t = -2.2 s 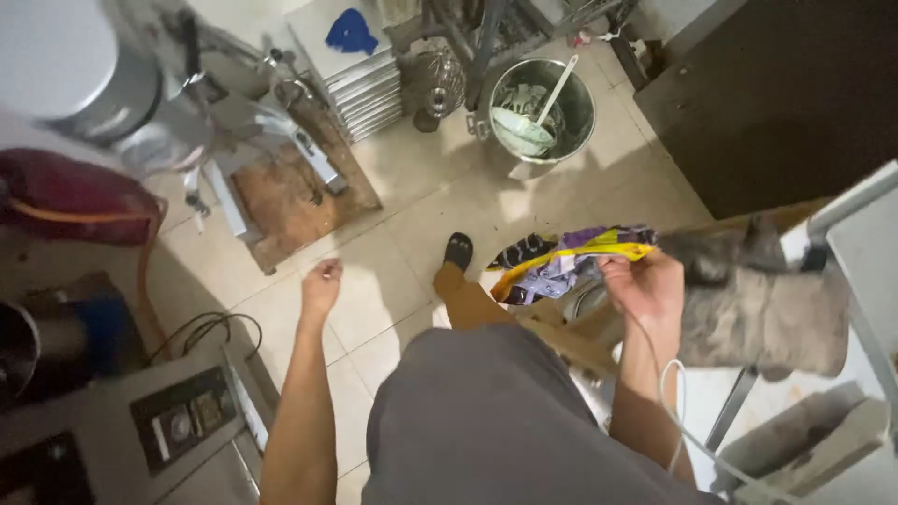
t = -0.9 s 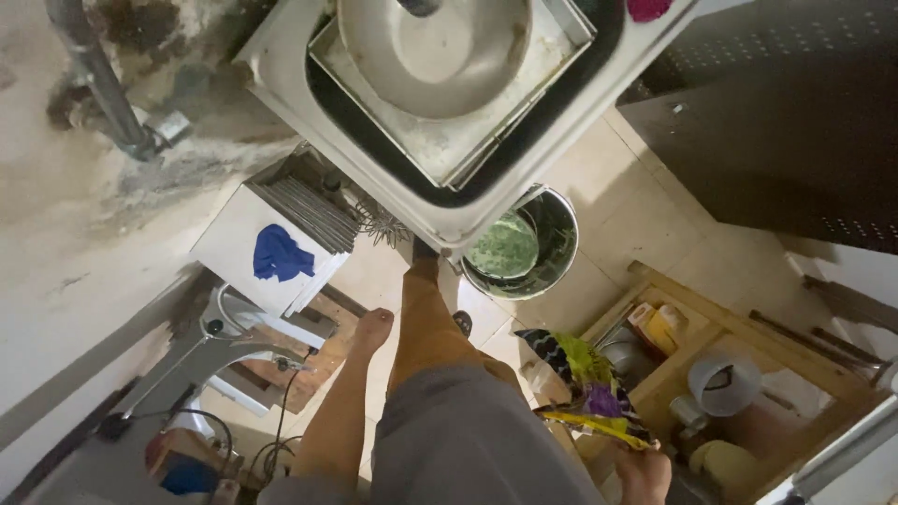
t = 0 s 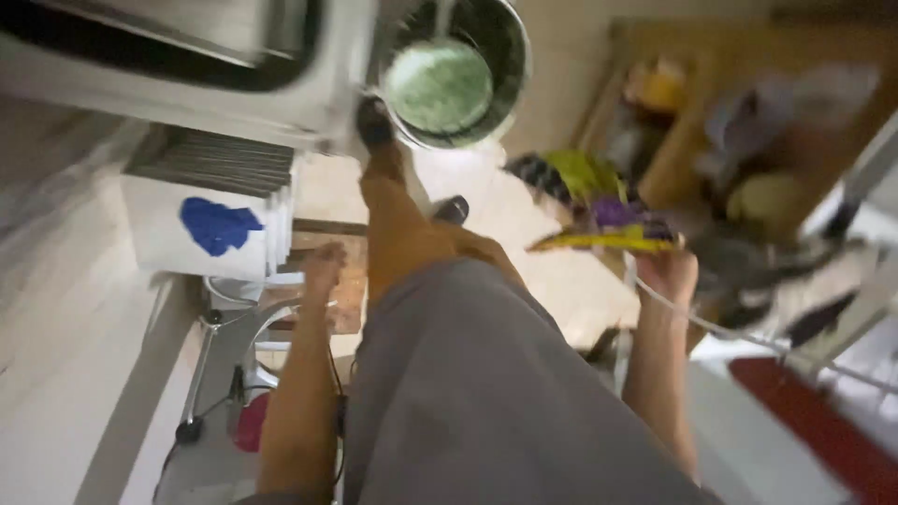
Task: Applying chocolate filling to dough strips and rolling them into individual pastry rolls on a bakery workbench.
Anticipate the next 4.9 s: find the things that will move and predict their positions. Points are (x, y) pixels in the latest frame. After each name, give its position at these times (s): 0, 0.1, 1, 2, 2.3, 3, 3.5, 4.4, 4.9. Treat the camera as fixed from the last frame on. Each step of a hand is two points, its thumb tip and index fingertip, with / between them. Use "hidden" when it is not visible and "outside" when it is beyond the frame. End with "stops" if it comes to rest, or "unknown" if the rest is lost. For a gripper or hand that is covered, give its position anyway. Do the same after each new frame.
purple and yellow chocolate filling bag: (596, 208) (606, 224) (737, 428) (804, 406) outside outside outside outside outside
left hand: (343, 253)/(344, 250) (337, 252)/(338, 253) (706, 421)/(705, 418) outside (853, 417)/outside outside outside outside outside
right hand: (652, 254)/(663, 246) (684, 243)/(676, 245) (765, 440)/(771, 438) (816, 426)/(818, 398) outside (871, 278)/outside outside outside outside

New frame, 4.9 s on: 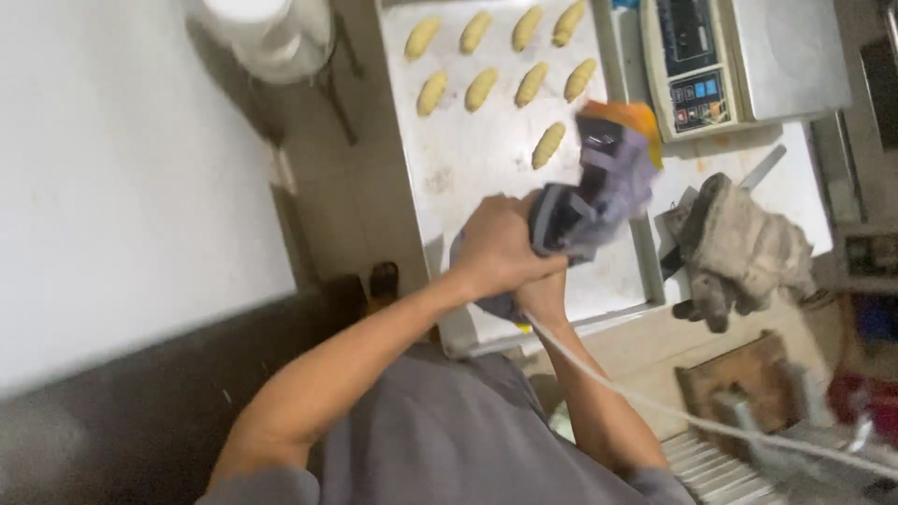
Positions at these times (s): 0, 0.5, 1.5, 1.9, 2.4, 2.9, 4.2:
purple and yellow chocolate filling bag: (575, 217) (655, 227) outside outside outside outside outside
white lidded plastic tub: (260, 25) (260, 25) (260, 25) (260, 25) (260, 25) (254, 4) hidden
left hand: (573, 260)/(549, 211) (610, 271)/(644, 228) outside outside outside outside outside
right hand: (489, 299)/(496, 255) (782, 386)/(800, 358) outside outside outside outside outside

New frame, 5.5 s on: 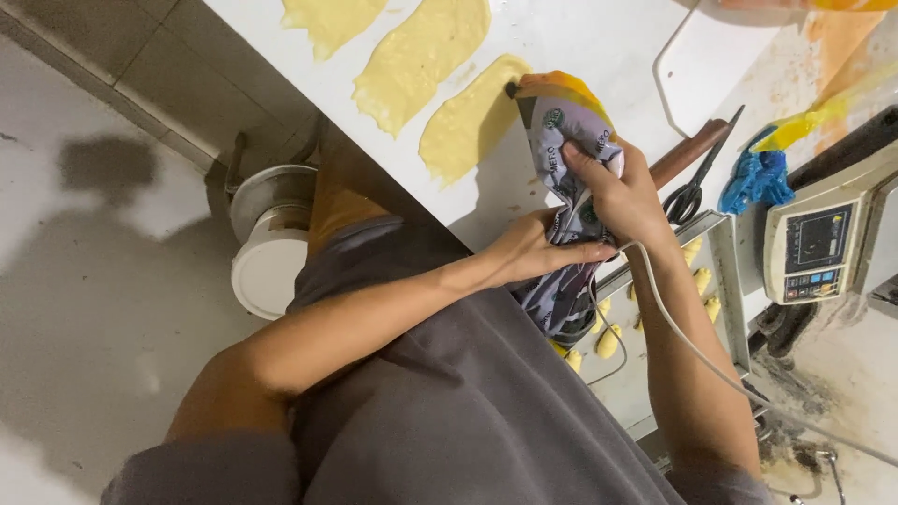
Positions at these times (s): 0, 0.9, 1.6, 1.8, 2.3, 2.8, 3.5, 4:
purple and yellow chocolate filling bag: (568, 203) (572, 209) (558, 203) (493, 193) (445, 181) (445, 160) (400, 98) (349, 26)
left hand: (630, 247)/(595, 226) (615, 255)/(586, 221) (493, 298)/(540, 240) (455, 270)/(478, 233) (405, 235)/(427, 217) (382, 235)/(417, 207) (360, 168)/(404, 155) (320, 100)/(386, 106)
right hand: (540, 141)/(548, 143) (557, 150)/(560, 157) (612, 159)/(619, 176) (504, 78)/(527, 91) (485, 79)/(488, 87) (472, 50)/(486, 73) outside outside

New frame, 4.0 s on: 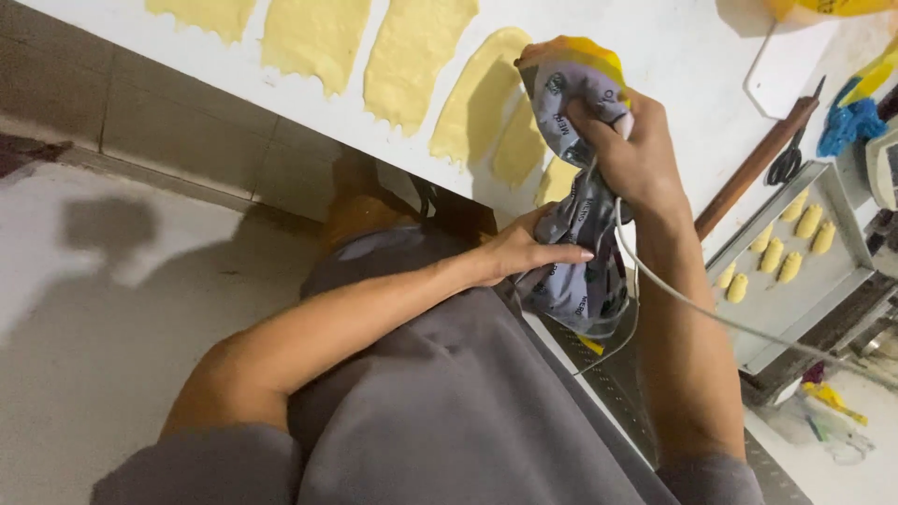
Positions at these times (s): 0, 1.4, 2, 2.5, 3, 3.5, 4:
purple and yellow chocolate filling bag: (578, 196) (530, 140) (499, 90) (505, 69) (443, 25) (308, 36) (250, 9)
left hand: (589, 252)/(586, 218) (543, 201)/(548, 174) (525, 139)/(528, 120) (539, 120)/(538, 96) (479, 97)/(467, 99) (315, 127)/(355, 131) (247, 115)/(323, 100)
right hand: (575, 110)/(569, 113) (505, 37)/(521, 53) outside outside outside outside outside

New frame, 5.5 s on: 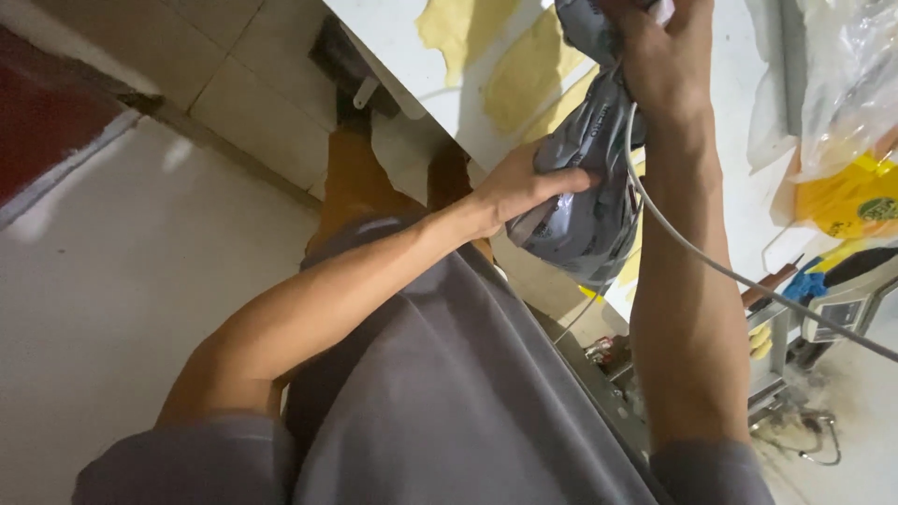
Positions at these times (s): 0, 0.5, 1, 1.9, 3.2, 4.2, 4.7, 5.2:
purple and yellow chocolate filling bag: (586, 147) (594, 136) (581, 90) (645, 83) outside outside stops
left hand: (592, 180)/(591, 165) (592, 176)/(590, 173) (581, 131)/(587, 109) (614, 178)/(601, 113) outside (602, 228)/(647, 197) (669, 292)/(679, 271) (696, 331)/(706, 321)
right hand: outside outside/(623, 15) outside outside (703, 58)/(720, 61) (680, 297)/(699, 298) (654, 355)/(655, 350) (597, 380)/(597, 371)

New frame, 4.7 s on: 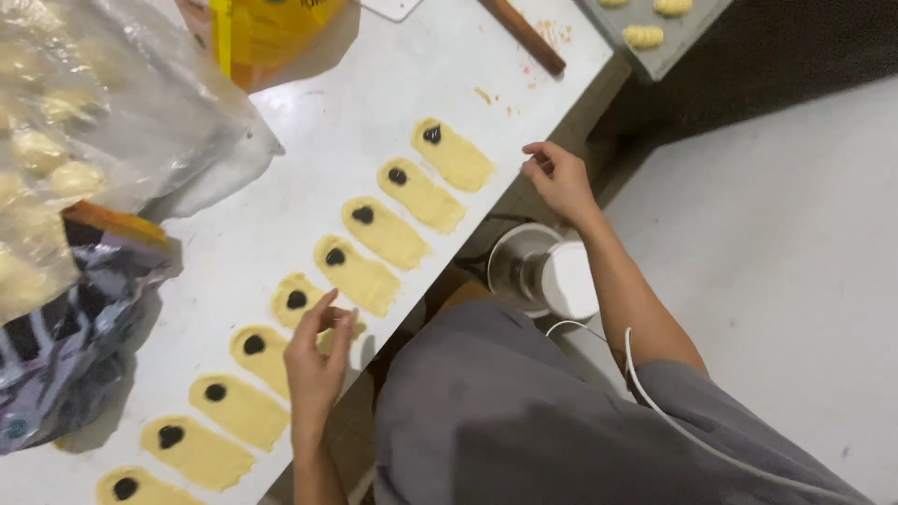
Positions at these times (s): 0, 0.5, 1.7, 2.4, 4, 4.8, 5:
left hand: (349, 321)/(337, 291) (432, 212)/(424, 192) (419, 269)/(412, 245) (417, 214)/(408, 195) (403, 148)/(401, 135) (410, 129)/(409, 127) (414, 131)/(412, 125)
right hand: (527, 166)/(524, 157) (608, 169)/(598, 165) (569, 287)/(583, 280) (560, 127)/(552, 118) unknown

